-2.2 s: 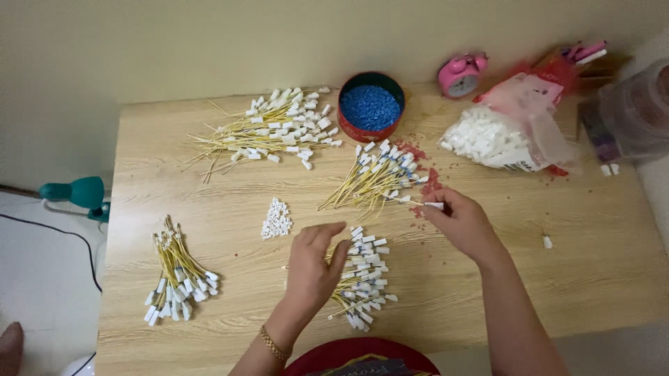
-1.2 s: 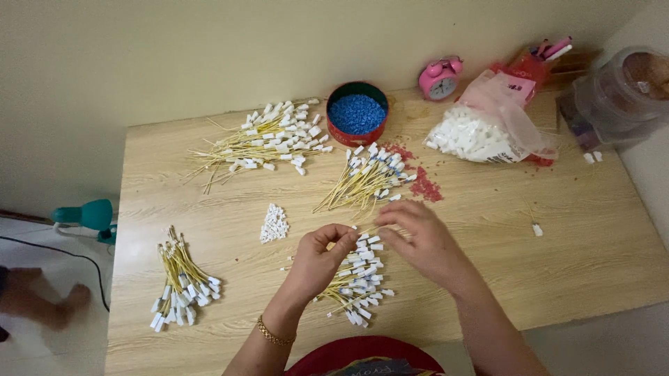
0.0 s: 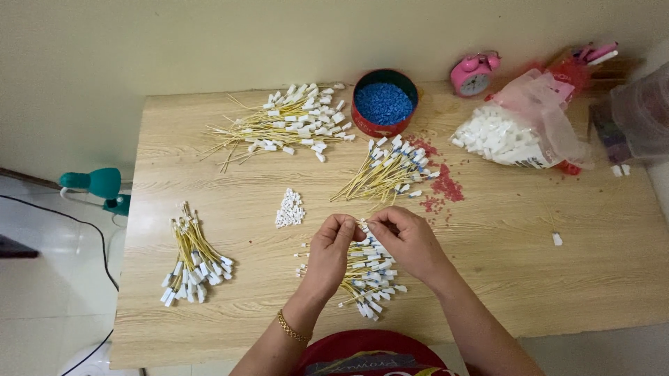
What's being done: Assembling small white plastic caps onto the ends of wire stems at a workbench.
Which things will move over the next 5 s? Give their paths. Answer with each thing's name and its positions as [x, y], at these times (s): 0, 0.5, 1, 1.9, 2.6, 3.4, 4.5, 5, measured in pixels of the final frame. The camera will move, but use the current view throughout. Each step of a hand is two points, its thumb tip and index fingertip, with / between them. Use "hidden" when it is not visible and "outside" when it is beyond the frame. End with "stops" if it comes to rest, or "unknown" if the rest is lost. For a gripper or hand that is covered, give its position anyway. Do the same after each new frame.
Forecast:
left hand: [350, 220]/[359, 229] [350, 222]/[357, 226] [345, 229]/[349, 235] [296, 206]/[295, 202] [306, 209]/[303, 213] [338, 229]/[347, 226] [344, 232]/[352, 228] [343, 231]/[352, 229]
right hand: [371, 225]/[372, 225] [370, 224]/[372, 230] [359, 231]/[361, 229] [363, 227]/[366, 235] [367, 225]/[370, 235] [361, 229]/[365, 239] [361, 234]/[369, 238] [362, 235]/[368, 238]

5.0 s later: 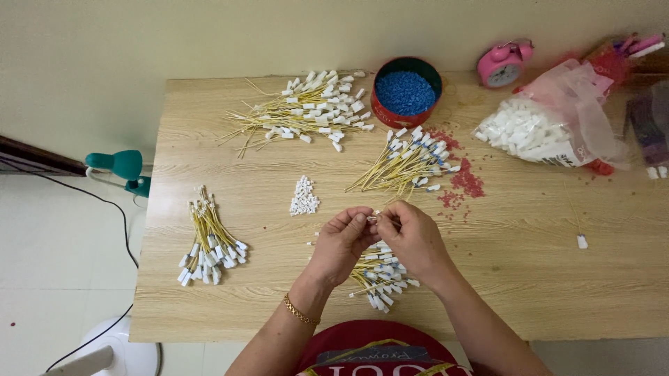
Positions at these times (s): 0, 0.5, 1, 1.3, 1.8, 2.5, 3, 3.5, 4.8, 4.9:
yellow wire with white connector: [376, 217] [378, 218] [378, 218] [378, 218] [381, 218] [375, 219] [353, 232] hidden hidden hidden
yellow wire with white connector: [423, 189] [423, 189] [423, 189] [423, 189] [423, 189] [423, 189] [423, 189] [430, 182] [418, 210] [415, 208]
left hand: [360, 215]/[369, 214] [361, 216]/[370, 213] [363, 218]/[371, 213] [364, 218]/[372, 213] [369, 220]/[375, 216] [366, 223]/[373, 219] [332, 245]/[333, 242] [348, 233]/[348, 228] [370, 222]/[371, 227] [371, 219]/[372, 226]
right hand: [380, 220]/[386, 223] [381, 217]/[383, 224] [381, 217]/[386, 225] [381, 218]/[387, 226] [381, 221]/[387, 227] [375, 223]/[378, 228] [434, 193]/[437, 183] [435, 187]/[436, 183] [455, 209]/[452, 203] [449, 205]/[448, 196]

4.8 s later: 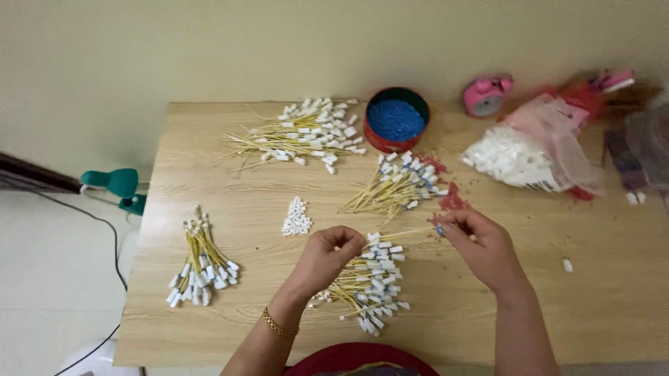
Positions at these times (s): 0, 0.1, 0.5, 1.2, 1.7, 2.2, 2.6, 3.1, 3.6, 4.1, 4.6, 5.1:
yellow wire with white connector: [410, 232] [407, 230] [386, 238] [385, 236] [386, 237] [371, 243] [381, 245] [381, 242] [379, 240] [383, 243] stops
left hand: [363, 242]/[364, 247] [364, 240]/[365, 246] [375, 238]/[377, 242] [370, 236]/[376, 236] [371, 236]/[376, 239] [342, 237]/[348, 240] [306, 242]/[303, 238] [308, 233]/[305, 232] [348, 236]/[353, 233] [361, 240]/[368, 237] stops
right hand: [445, 230]/[442, 225] [439, 227]/[439, 218] [387, 242]/[389, 239] [388, 239]/[387, 240] [387, 241]/[389, 242] [375, 247]/[379, 249] [384, 249]/[387, 252] stops

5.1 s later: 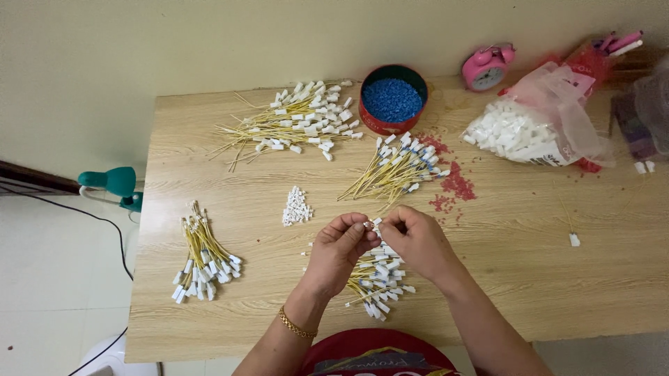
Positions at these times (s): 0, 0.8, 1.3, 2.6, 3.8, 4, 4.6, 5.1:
yellow wire with white connector: [378, 226] [375, 225] [375, 224] [375, 226] [376, 228] [376, 228] [396, 231] [442, 228]
left hand: [358, 225]/[364, 220] [361, 223]/[368, 226] [357, 222]/[364, 219] [359, 224]/[366, 223] [364, 227]/[370, 226] [364, 226]/[370, 224] [383, 228]/[384, 222] [427, 218]/[431, 213]
right hand: [383, 228]/[385, 231] [379, 226]/[381, 231] [379, 226]/[382, 231] [379, 227]/[386, 230] [380, 231]/[383, 233] [381, 230]/[383, 233] [401, 234]/[403, 235] [449, 228]/[447, 231]

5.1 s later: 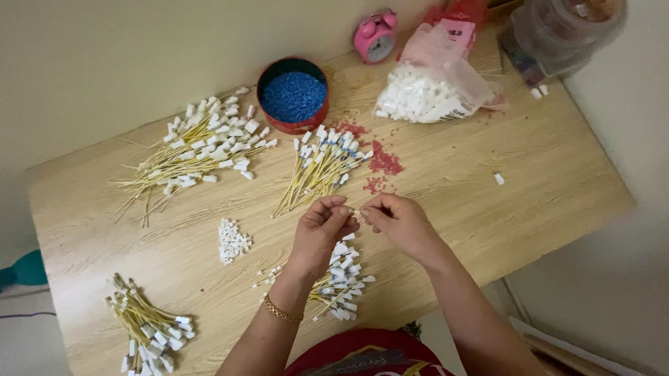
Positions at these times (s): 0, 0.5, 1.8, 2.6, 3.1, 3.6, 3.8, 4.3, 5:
yellow wire with white connector: [359, 213] [385, 215] [385, 206] [385, 202] [383, 202] [366, 205] [346, 225] [294, 263] hidden
yellow wire with white connector: [359, 159] [359, 159] [359, 159] [359, 159] [359, 159] [359, 159] [359, 159] [359, 159] [358, 181]
left hand: [342, 209]/[345, 202] [368, 209]/[373, 204] [374, 208]/[376, 195] [368, 197]/[368, 188] [369, 198]/[369, 192] [341, 206]/[341, 197] [305, 225]/[304, 217] [274, 281]/[277, 276] [304, 230]/[299, 215]
right hand: [364, 211]/[365, 214] [391, 209]/[388, 215] [387, 210]/[388, 214] [389, 206]/[396, 202] [387, 205]/[392, 202] [375, 213]/[374, 199] [366, 228]/[363, 224] [356, 187]/[355, 180] [365, 185]/[367, 179]

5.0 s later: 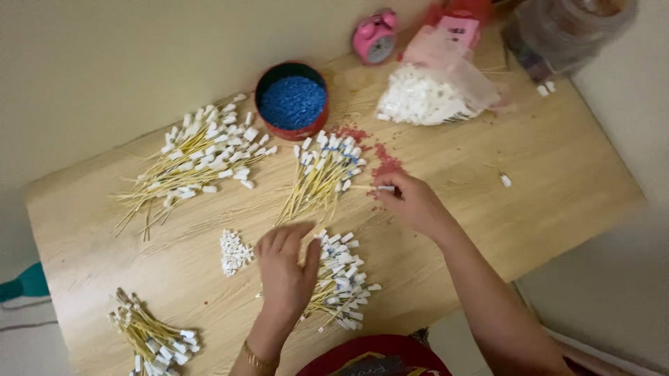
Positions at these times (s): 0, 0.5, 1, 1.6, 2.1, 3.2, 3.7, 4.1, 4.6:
yellow wire with white connector: [368, 188] [432, 226] [429, 223] [425, 212] [423, 212] [414, 213] [406, 213] [395, 211] [393, 214]
left hand: [317, 241]/[312, 225] [421, 228]/[422, 226] [415, 225]/[412, 229] [412, 212]/[416, 212] [412, 211]/[414, 207] [407, 209]/[408, 213] [394, 211]/[402, 213] [379, 211]/[390, 216] [382, 214]/[388, 217]
right hand: [377, 193]/[378, 187] [448, 231]/[446, 223] [443, 223]/[443, 214] [437, 218]/[435, 219] [433, 218]/[431, 221] [423, 217]/[423, 217] [417, 216]/[417, 221] [405, 216]/[404, 219] [401, 218]/[401, 221]

